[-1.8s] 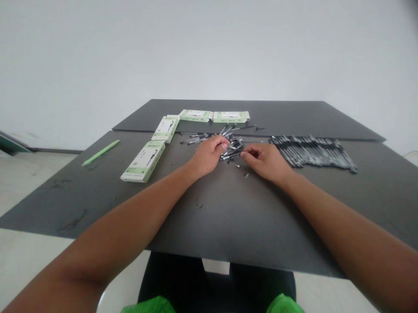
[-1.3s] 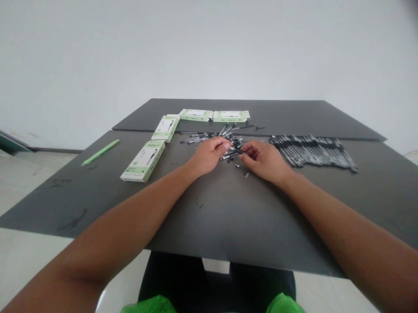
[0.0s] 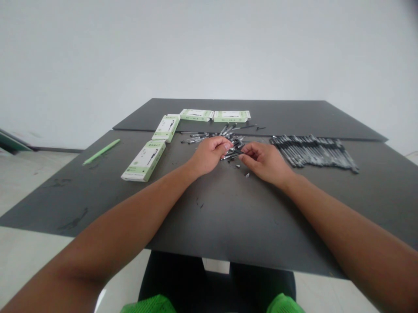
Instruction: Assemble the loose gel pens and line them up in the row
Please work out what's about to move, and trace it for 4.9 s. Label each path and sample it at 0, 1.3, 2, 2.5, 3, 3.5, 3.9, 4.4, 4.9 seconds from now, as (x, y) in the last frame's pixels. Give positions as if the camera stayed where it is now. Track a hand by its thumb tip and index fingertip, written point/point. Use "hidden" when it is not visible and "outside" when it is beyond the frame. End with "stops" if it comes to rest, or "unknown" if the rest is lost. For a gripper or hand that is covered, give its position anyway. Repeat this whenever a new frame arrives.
black and clear gel pen: (238, 150) (264, 134) (269, 149) (268, 150) hidden hidden hidden hidden hidden
gel pen barrel with black grip: hidden hidden hidden hidden hidden (244, 151) (252, 145) (257, 145) (253, 146)
left hand: (230, 145)/(232, 148) (224, 139)/(224, 147) (227, 145)/(225, 150) (221, 143)/(220, 151) (223, 153)/(228, 152) (215, 147)/(221, 146) (220, 152)/(223, 150) (226, 161)/(224, 157) (222, 161)/(226, 156)
right hand: (241, 157)/(243, 159) (264, 140)/(266, 141) (274, 149)/(273, 150) (272, 145)/(275, 147) (256, 148)/(254, 146) (250, 154)/(245, 153) (258, 149)/(250, 146) (261, 147)/(253, 144) (257, 152)/(249, 148)

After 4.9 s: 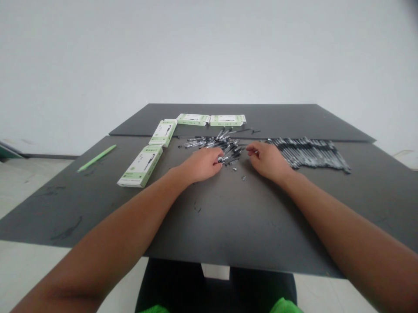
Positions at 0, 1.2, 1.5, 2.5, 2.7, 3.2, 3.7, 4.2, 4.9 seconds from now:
gel pen barrel with black grip: (250, 150) (253, 153) (252, 155) (247, 160) (246, 160) (245, 161) (242, 162) (242, 162) (247, 161)
thin gel ink refill: hidden hidden hidden hidden hidden hidden (227, 164) (225, 159) (213, 138)
left hand: (220, 165)/(223, 160) (217, 159)/(217, 159) (221, 165)/(216, 168) (214, 168)/(217, 167) (215, 168)/(219, 167) (218, 168)/(221, 168) (221, 169)/(222, 168) (220, 168)/(219, 171) (219, 136)/(217, 144)
right hand: (253, 155)/(245, 151) (249, 145)/(251, 151) (245, 148)/(248, 154) (240, 153)/(244, 158) (240, 153)/(245, 158) (239, 154)/(244, 159) (236, 156)/(242, 160) (236, 156)/(242, 160) (239, 153)/(241, 160)

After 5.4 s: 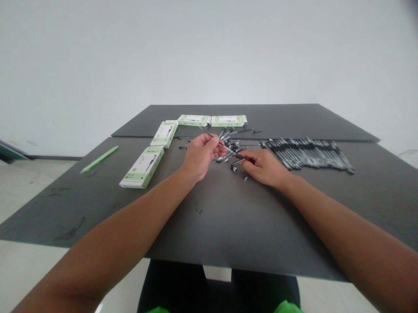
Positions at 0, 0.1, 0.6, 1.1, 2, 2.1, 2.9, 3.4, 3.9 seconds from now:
thin gel ink refill: (216, 140) (216, 140) (217, 141) (217, 140) (223, 145) (224, 146) (231, 150) (231, 150) (235, 153)
left hand: (221, 136)/(219, 142) (221, 137)/(219, 142) (222, 137)/(219, 142) (221, 137)/(219, 142) (229, 144)/(225, 149) (230, 145)/(227, 149) (226, 141)/(223, 143) (224, 140)/(220, 145) (231, 146)/(227, 150)

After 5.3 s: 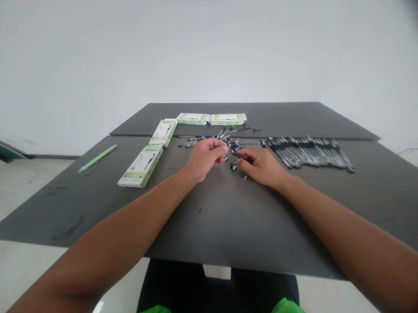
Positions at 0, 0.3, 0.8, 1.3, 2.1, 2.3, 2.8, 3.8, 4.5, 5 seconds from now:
gel pen barrel with black grip: (244, 157) (244, 157) (250, 150) (250, 151) (249, 152) (250, 152) (244, 154) (242, 158) stops
small silver pen tip cone: (245, 177) (245, 177) (245, 177) (245, 178) (244, 178) (243, 178) (223, 147) (229, 152) (229, 152) hidden
left hand: (230, 149)/(226, 149) (232, 151)/(228, 150) (234, 162)/(235, 161) (250, 181)/(246, 183) (244, 179)/(243, 182) (242, 177)/(241, 182) (224, 142)/(223, 144) (230, 148)/(228, 151) stops
right hand: (238, 161)/(236, 163) (238, 161)/(235, 163) (245, 152)/(240, 153) (245, 153)/(242, 155) (245, 155)/(242, 158) (245, 154)/(242, 157) (242, 158)/(239, 160) (238, 162)/(233, 164) (237, 162)/(238, 162) (236, 161)/(237, 159)

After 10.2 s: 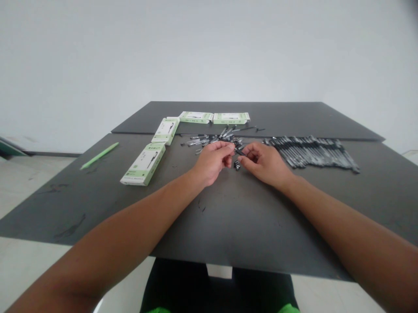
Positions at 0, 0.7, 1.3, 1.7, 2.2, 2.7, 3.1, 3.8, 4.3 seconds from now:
right hand: (240, 159)/(245, 159) (241, 155)/(246, 165) (240, 158)/(245, 160) (240, 156)/(246, 163) (240, 155)/(246, 165) (239, 155)/(246, 162) (241, 154)/(248, 167) (240, 155)/(247, 166) (239, 155)/(245, 160)

